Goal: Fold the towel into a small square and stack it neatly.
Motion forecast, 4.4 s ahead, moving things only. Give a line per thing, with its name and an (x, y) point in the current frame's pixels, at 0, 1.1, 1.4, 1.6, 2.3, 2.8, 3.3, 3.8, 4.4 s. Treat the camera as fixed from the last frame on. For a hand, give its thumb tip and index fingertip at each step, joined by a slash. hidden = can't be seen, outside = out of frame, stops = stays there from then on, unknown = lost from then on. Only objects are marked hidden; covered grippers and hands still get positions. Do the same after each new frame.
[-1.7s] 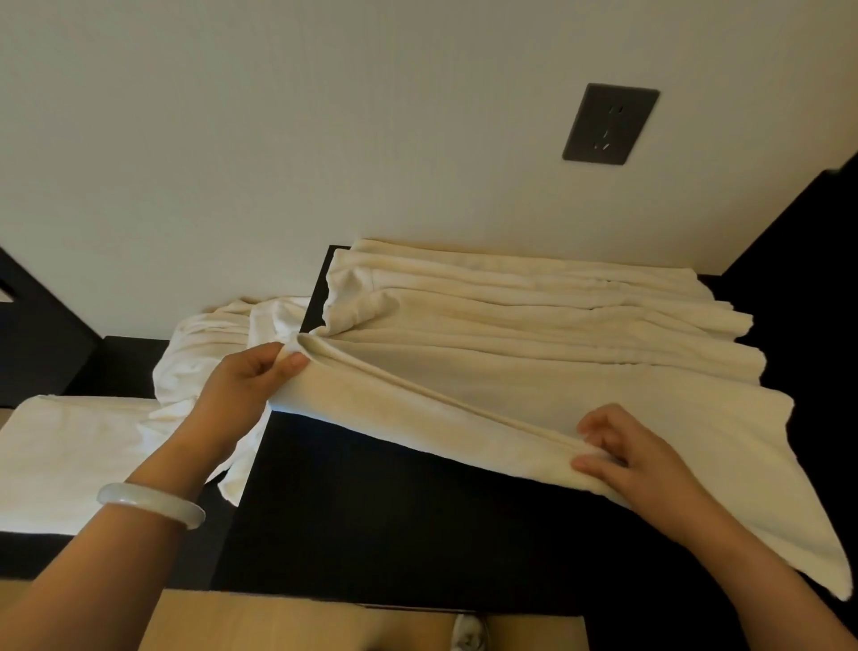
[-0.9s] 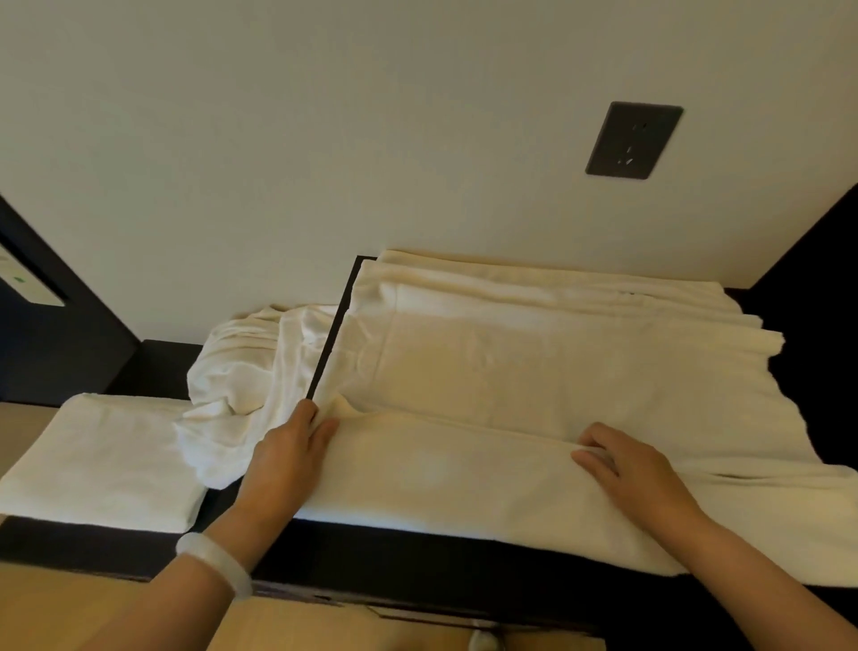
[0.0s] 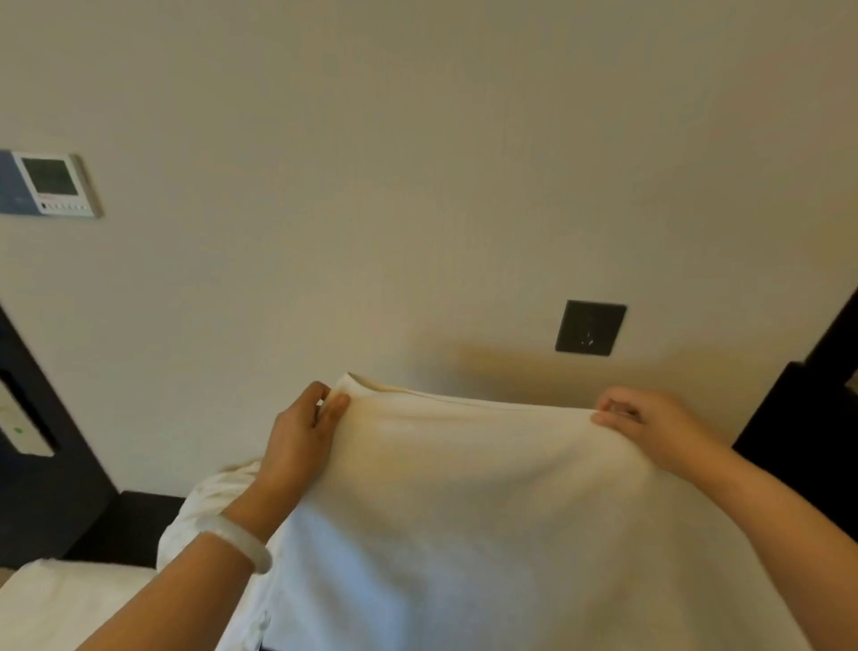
white towel: (509, 537) (506, 539) (517, 475) (510, 510) (498, 521) (498, 526) (514, 491) (589, 360) (550, 358)
left hand: (343, 396)/(331, 419) (324, 515)/(322, 531) (329, 356)/(329, 380) (360, 426)/(353, 447) (349, 446)/(346, 458) (365, 462)/(340, 475) (363, 364)/(362, 379) (372, 195)/(364, 201) (350, 154)/(336, 170)
right hand: (592, 422)/(597, 430) (581, 500)/(587, 510) (633, 372)/(647, 379) (566, 425)/(585, 434) (520, 456)/(534, 461) (527, 478)/(549, 477) (572, 443)/(604, 448) (685, 289)/(713, 320) (719, 206)/(759, 239)

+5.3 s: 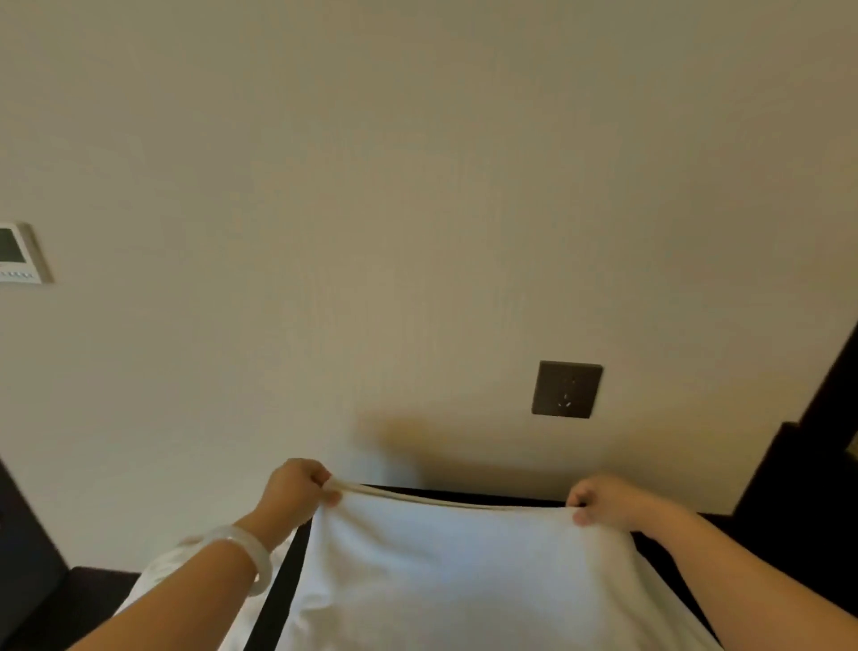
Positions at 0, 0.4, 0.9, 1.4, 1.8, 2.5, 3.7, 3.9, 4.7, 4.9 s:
white towel: (476, 584) (476, 589) (461, 607) (465, 609) (465, 603) (465, 600) outside (405, 643) outside outside
left hand: (338, 499)/(332, 494) (337, 490)/(334, 500) (370, 574)/(357, 550) (349, 527)/(328, 504) (348, 506)/(331, 512) (330, 494)/(326, 504) outside outside outside/(331, 632) outside
right hand: (576, 523)/(570, 520) (554, 515)/(539, 507) (425, 512)/(426, 507) (464, 516)/(481, 510) (493, 514)/(506, 520) (497, 506)/(508, 510) (343, 538)/(345, 502) (343, 540)/(346, 503) outside/(562, 622) outside

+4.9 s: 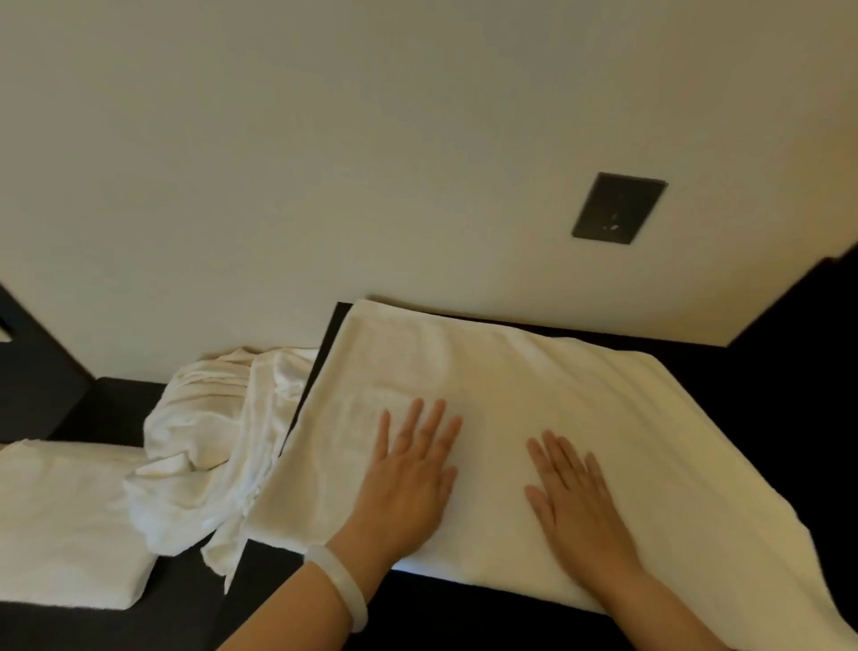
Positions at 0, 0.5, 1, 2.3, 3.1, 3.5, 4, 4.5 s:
white towel: (509, 456) (512, 460) (511, 450) (523, 407) (505, 402) (512, 397) (488, 408) (490, 409)
left hand: (446, 471)/(443, 433) (464, 489)/(459, 453) (590, 459)/(555, 410) (618, 350)/(610, 314) (574, 381)/(555, 367) (574, 356)/(550, 325) (547, 371)/(533, 356) (545, 374)/(527, 353)
right hand: (523, 485)/(526, 451) (666, 500)/(654, 451) (747, 445)/(745, 427) (654, 368)/(674, 336) (640, 366)/(636, 368) (632, 397)/(611, 386) (622, 388)/(628, 370) (660, 360)/(672, 339)

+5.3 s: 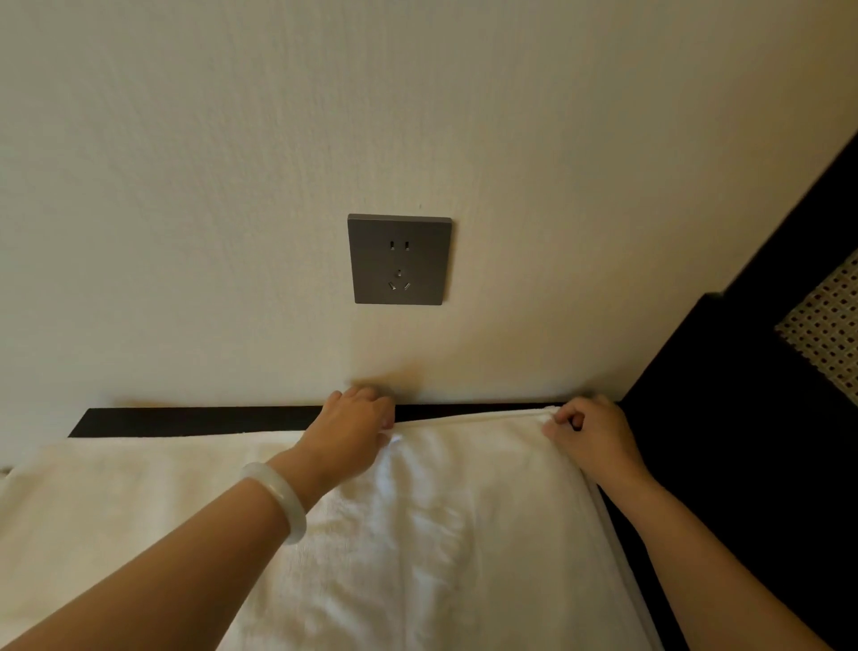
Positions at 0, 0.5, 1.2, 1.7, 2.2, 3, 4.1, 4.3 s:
white towel: (308, 550) (307, 565) (299, 583) (299, 598) outside outside (295, 606) (289, 617)
left hand: (394, 426)/(392, 424) (383, 435)/(394, 418) (501, 497)/(502, 443) (518, 575)/(507, 514) outside/(466, 627) outside (422, 534)/(418, 463) (423, 529)/(418, 462)
right hand: (543, 426)/(557, 426) (552, 405)/(566, 417) (611, 521)/(633, 548) (648, 589)/(672, 620) outside outside (556, 446)/(572, 408) (472, 491)/(483, 437)

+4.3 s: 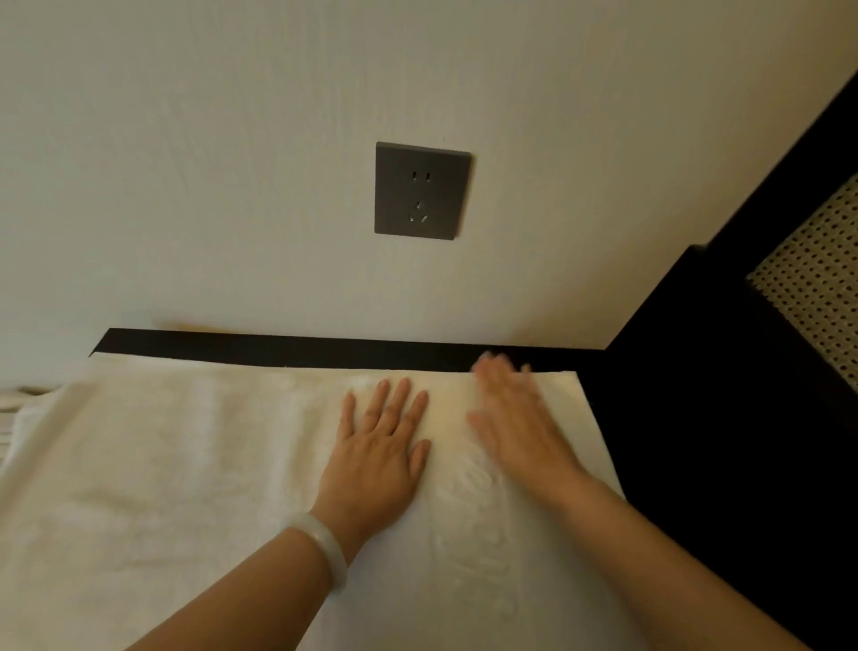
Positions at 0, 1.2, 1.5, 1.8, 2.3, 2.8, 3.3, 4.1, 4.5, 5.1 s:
white towel: (308, 503) (318, 519) (314, 516) (296, 517) (304, 512) (293, 508) (297, 513) (278, 541) (293, 553) (313, 574)
left hand: (428, 437)/(423, 384) (328, 418)/(330, 365) (306, 436)/(314, 385) (229, 402)/(222, 362) (138, 378)/(121, 345) (170, 442)/(180, 392) (99, 497)/(120, 432) outside (104, 613)/(111, 530) (137, 590)/(121, 522)
right hand: (471, 408)/(481, 369) (452, 406)/(466, 368) (325, 435)/(343, 410) (315, 415)/(325, 372) (261, 425)/(280, 373) (259, 430)/(281, 375) (211, 481)/(237, 438) (206, 472)/(217, 413) (163, 536)/(209, 478) (485, 622)/(502, 567)

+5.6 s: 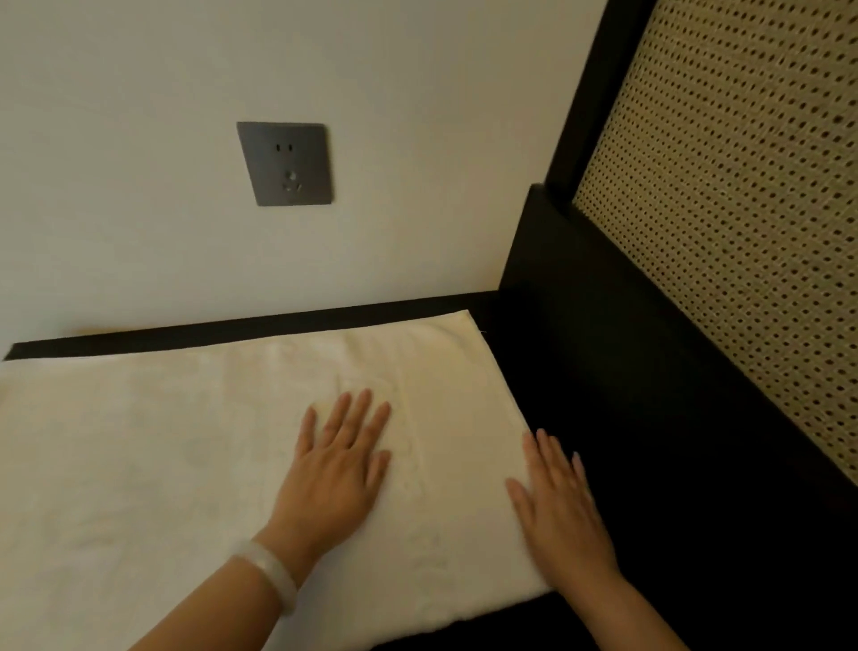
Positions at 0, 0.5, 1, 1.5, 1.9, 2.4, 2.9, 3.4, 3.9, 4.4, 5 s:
white towel: (228, 490) (236, 489) (251, 452) (235, 450) (234, 457) (236, 479) (213, 503) (153, 531) (159, 519) (172, 529) (159, 522)
left hand: (381, 450)/(381, 407) (382, 449)/(381, 403) (326, 382)/(319, 366) (329, 391)/(321, 360) (330, 385)/(322, 355) (311, 440)/(311, 383) (258, 464)/(251, 446) (203, 457)/(223, 458) (244, 525)/(225, 533) (254, 581)/(222, 597) (194, 604)/(185, 588)
right hand: (512, 472)/(531, 437) (414, 420)/(421, 374) (352, 392)/(350, 361) (430, 334)/(444, 300) (486, 378)/(518, 362) (486, 415)/(493, 426) (452, 400)/(444, 385) (237, 510)/(255, 448) (270, 385)/(272, 398) (259, 383)/(269, 388) (224, 381)/(240, 328)

